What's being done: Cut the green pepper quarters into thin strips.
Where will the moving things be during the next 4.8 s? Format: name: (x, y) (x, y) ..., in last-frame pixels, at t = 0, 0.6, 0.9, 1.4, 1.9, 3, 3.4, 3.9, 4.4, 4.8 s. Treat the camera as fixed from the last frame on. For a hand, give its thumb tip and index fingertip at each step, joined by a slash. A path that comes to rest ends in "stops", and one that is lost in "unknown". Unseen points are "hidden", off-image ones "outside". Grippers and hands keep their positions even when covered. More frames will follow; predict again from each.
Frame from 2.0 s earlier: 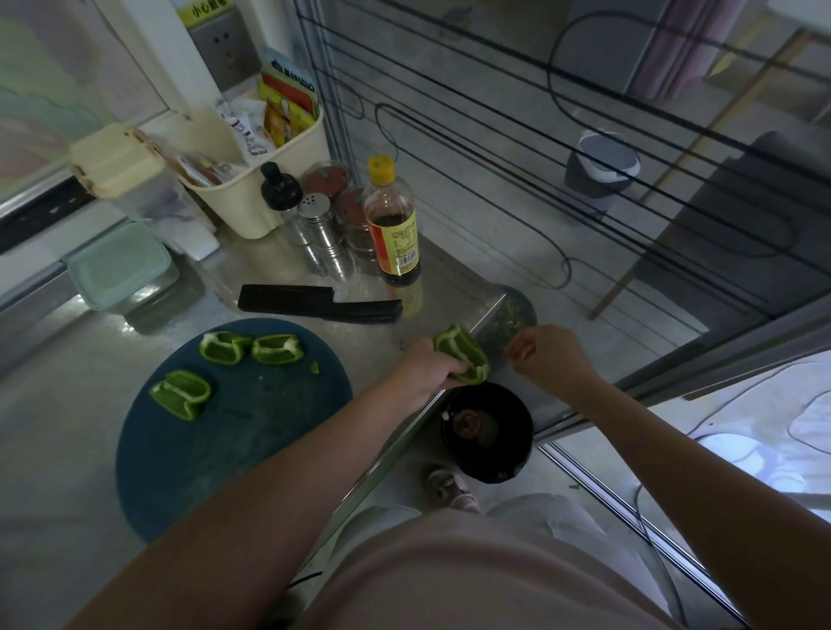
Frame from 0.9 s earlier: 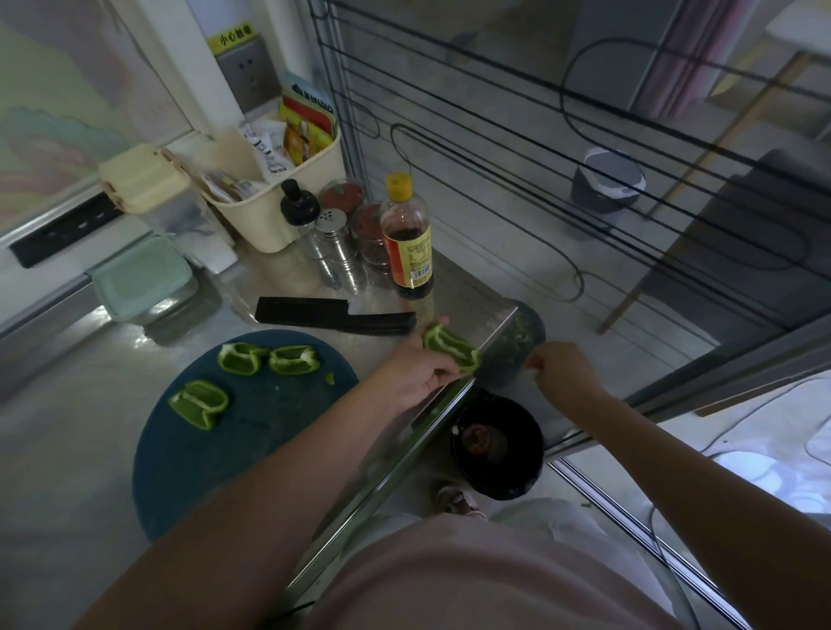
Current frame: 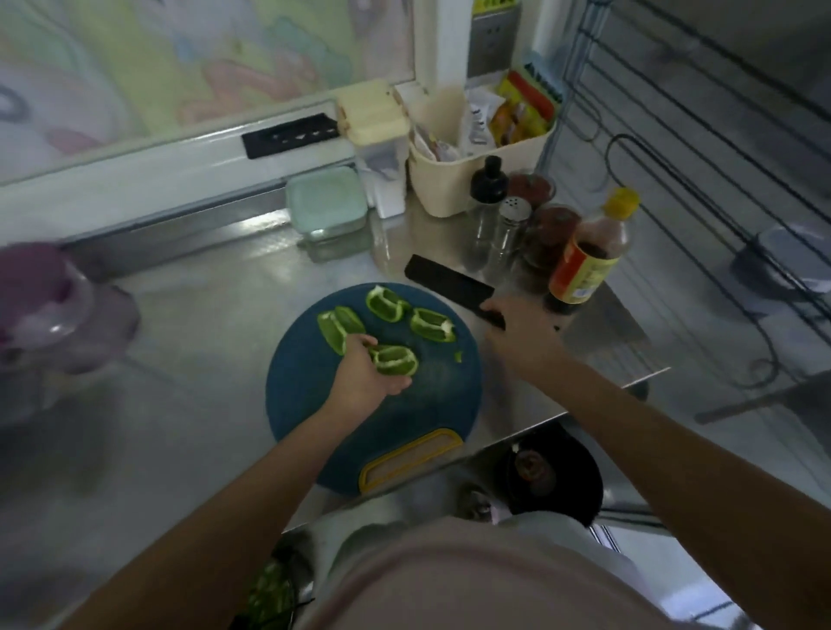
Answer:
green pepper quarter: (393, 360) (375, 383) (383, 389) (370, 398) (367, 402) (359, 395) (349, 395) (348, 391) stops
black kitchen knife: (475, 295) (480, 296) (469, 296) (406, 386) (393, 395) (401, 398) (392, 397) (390, 396) (395, 394) (397, 393)
left hand: (410, 377)/(379, 343) (378, 399)/(360, 354) (388, 408)/(366, 360) (391, 414)/(353, 388) (388, 417)/(353, 390) (383, 414)/(354, 391) (367, 397)/(346, 383) (363, 391)/(347, 385) (374, 393)/(350, 388) (379, 394)/(352, 392)
right hand: (488, 325)/(482, 302) (491, 322)/(495, 299) (474, 322)/(492, 314) (421, 400)/(434, 390) (417, 405)/(430, 396) (416, 409)/(420, 394) (413, 409)/(423, 391) (413, 410)/(422, 392) (401, 411)/(411, 397) (406, 415)/(414, 395)

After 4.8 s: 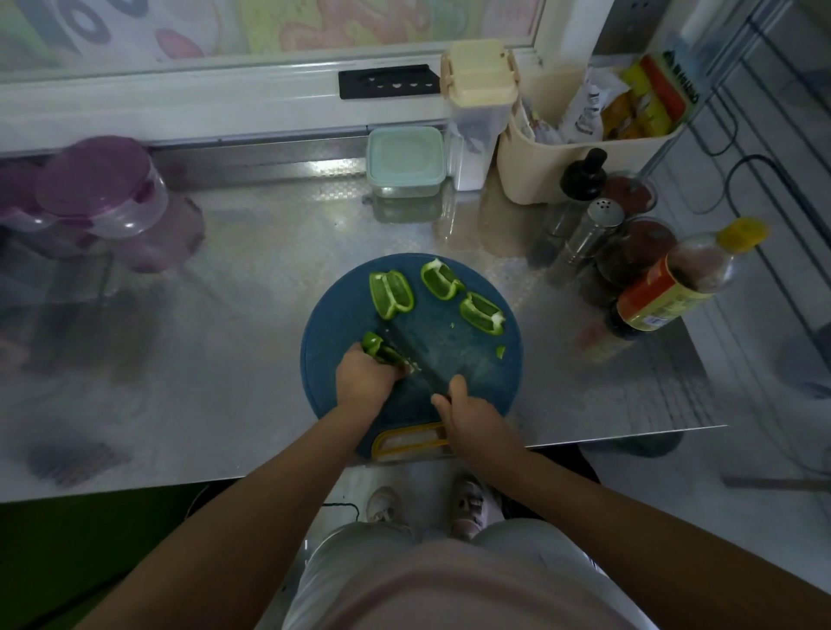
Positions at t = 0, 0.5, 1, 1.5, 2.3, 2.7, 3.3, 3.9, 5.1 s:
green pepper quarter: (384, 352) (384, 350) (384, 353) (385, 351) (382, 350) (381, 349) (382, 349) (375, 349) (368, 346)
black kitchen knife: (427, 372) (423, 369) (417, 357) (414, 371) (410, 356) (406, 362) (407, 366) (407, 360) (394, 350)
left hand: (411, 368)/(385, 358) (407, 366)/(383, 356) (409, 367)/(382, 358) (404, 368)/(381, 355) (405, 369)/(383, 358) (400, 371)/(384, 359) (386, 369)/(377, 357) (390, 359)/(374, 357) (377, 354)/(384, 374)
right hand: (433, 396)/(445, 379) (432, 395)/(444, 379) (437, 385)/(447, 391) (425, 397)/(441, 382) (427, 384)/(435, 397) (421, 390)/(430, 400) (410, 392)/(426, 384) (422, 387)/(430, 406) (401, 372)/(412, 373)

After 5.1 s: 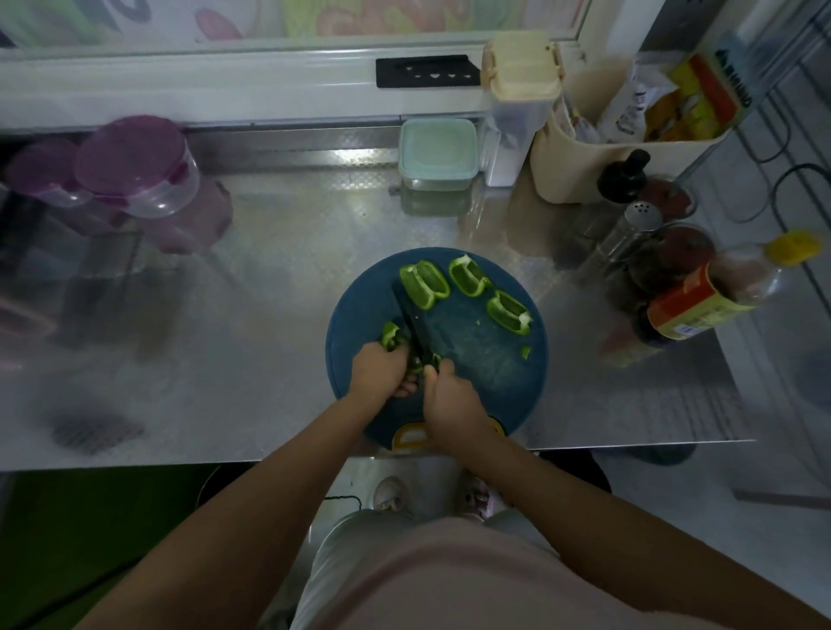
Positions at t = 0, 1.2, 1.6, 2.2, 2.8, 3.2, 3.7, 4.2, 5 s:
green pepper quarter: (395, 339) (390, 345) (394, 349) (393, 350) (392, 350) (387, 352) (385, 353) (386, 353) (395, 363)
black kitchen knife: (421, 344) (405, 348) (418, 344) (413, 352) (407, 348) (421, 349) (404, 355) (402, 352) (411, 357)
left hand: (403, 348)/(410, 368) (399, 352)/(403, 379) (402, 348)/(406, 376) (400, 345)/(406, 380) (394, 352)/(405, 385) (397, 347)/(400, 383) (389, 350)/(396, 382) (389, 353)/(394, 384) (400, 361)/(390, 387)
right hand: (427, 367)/(437, 369) (413, 378)/(432, 370) (431, 369)/(435, 385) (429, 381)/(437, 401) (414, 378)/(427, 384) (437, 373)/(438, 391) (423, 380)/(427, 400) (415, 380)/(424, 394) (424, 384)/(437, 393)

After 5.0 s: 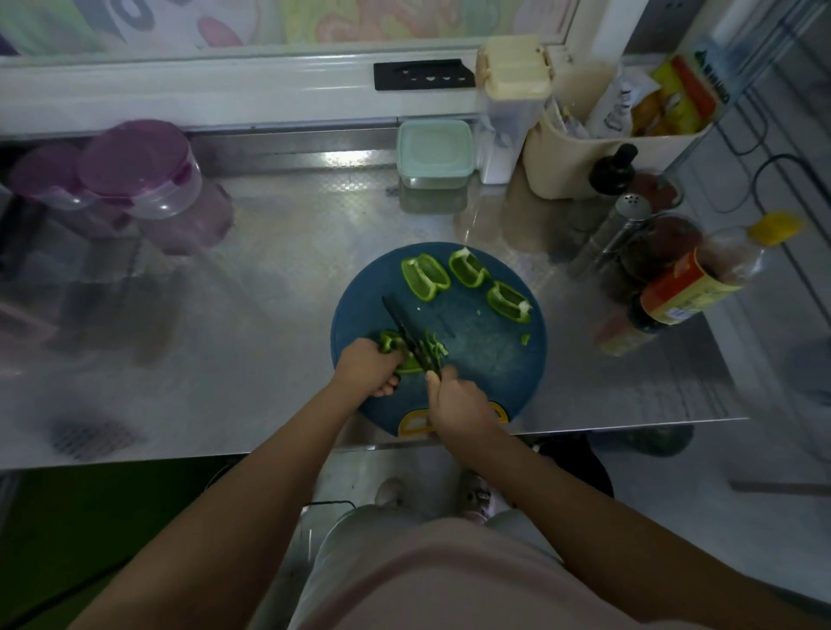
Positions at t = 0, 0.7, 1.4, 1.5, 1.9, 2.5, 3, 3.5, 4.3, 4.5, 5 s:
black kitchen knife: (415, 346) (413, 331) (411, 345) (410, 345) (406, 343) (415, 344) (405, 346) stops
right hand: (429, 371)/(441, 380) (430, 355)/(436, 370) (430, 366)/(437, 390) (430, 367)/(438, 388) (422, 369)/(433, 382) (438, 362)/(438, 395) (427, 371)/(433, 381) (415, 366)/(425, 381) (428, 367)/(434, 391) (427, 368)/(435, 392) (420, 364)/(424, 388)

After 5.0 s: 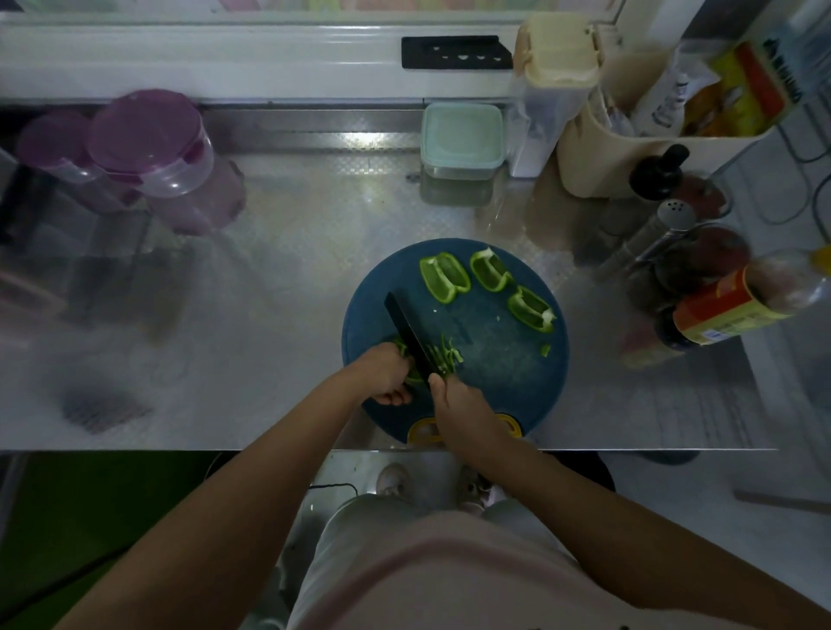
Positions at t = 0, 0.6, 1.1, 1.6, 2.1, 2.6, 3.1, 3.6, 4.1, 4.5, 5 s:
green pepper quarter: (406, 362) (404, 370) (406, 371) (408, 370) (405, 373) (407, 373) (405, 377) (403, 379) (393, 379) (405, 372) (410, 371)
left hand: (412, 355)/(408, 388) (407, 362)/(403, 396) (408, 370)/(403, 411) (411, 369)/(403, 407) (408, 370)/(403, 400) (410, 367)/(406, 404) (404, 373)/(406, 404) (405, 373)/(405, 402) (396, 372)/(386, 415) (410, 368)/(397, 403) (411, 370)/(403, 401)
right hand: (435, 373)/(436, 396) (450, 365)/(449, 389) (440, 383)/(446, 404) (439, 386)/(447, 399) (428, 374)/(433, 398) (453, 375)/(455, 400) (440, 389)/(442, 405) (422, 381)/(431, 400) (445, 373)/(449, 400) (446, 377)/(451, 403) (442, 385)/(442, 399)

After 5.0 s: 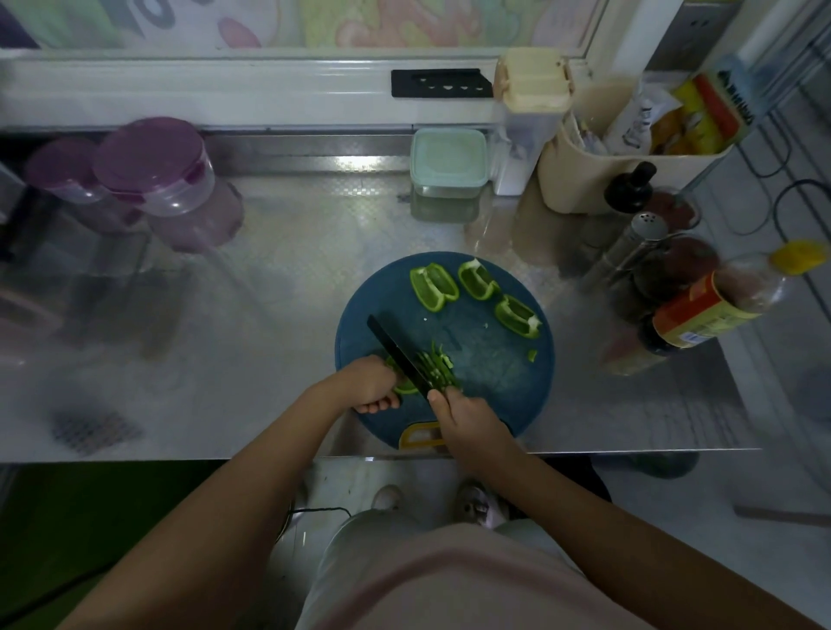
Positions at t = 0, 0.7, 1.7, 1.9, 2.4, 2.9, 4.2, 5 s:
black kitchen knife: (408, 365) (395, 344) (402, 358) (399, 360) (392, 357) (412, 342) (392, 346) (392, 355)
right hand: (431, 387)/(433, 405) (414, 364)/(418, 385) (437, 374)/(434, 394) (423, 381)/(428, 405) (415, 378)/(422, 403) (435, 362)/(442, 400) (409, 367)/(413, 401) (429, 405)/(424, 390)

